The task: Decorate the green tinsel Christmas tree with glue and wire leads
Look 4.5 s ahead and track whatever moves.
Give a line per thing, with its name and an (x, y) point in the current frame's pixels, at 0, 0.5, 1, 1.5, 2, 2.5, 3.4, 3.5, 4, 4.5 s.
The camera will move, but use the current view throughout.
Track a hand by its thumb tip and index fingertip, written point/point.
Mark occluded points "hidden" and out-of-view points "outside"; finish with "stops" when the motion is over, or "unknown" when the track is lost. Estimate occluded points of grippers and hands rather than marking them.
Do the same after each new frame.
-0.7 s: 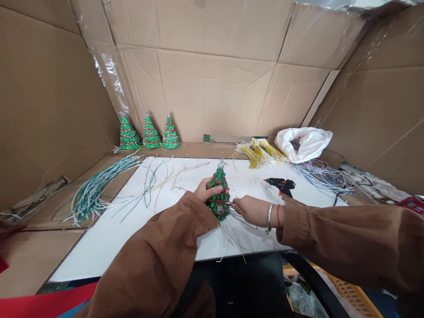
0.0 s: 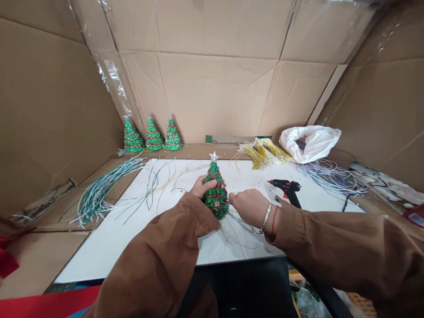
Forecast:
green tinsel Christmas tree with wire leads: (215, 191) (229, 185) (238, 186) (239, 185) (232, 186) stops
small red snips: (238, 188) (241, 175) (243, 180) (250, 184) (250, 184) hidden hidden hidden hidden hidden
yellow wire lead: hidden hidden hidden hidden (185, 173) (175, 165) (223, 184) (224, 183) (229, 189) (236, 191)
left hand: (217, 181)/(221, 182) (207, 173)/(225, 181) (210, 173)/(227, 184) (224, 182)/(232, 186) (184, 174)/(182, 174) (172, 167)/(173, 167) (218, 183)/(218, 187) (218, 183)/(219, 187) (224, 186)/(224, 190) (234, 190)/(235, 195)
right hand: (237, 202)/(236, 204) (242, 177)/(245, 183) (247, 183)/(246, 183) (228, 216)/(229, 172) (228, 202)/(231, 173) (243, 177)/(237, 172) unknown

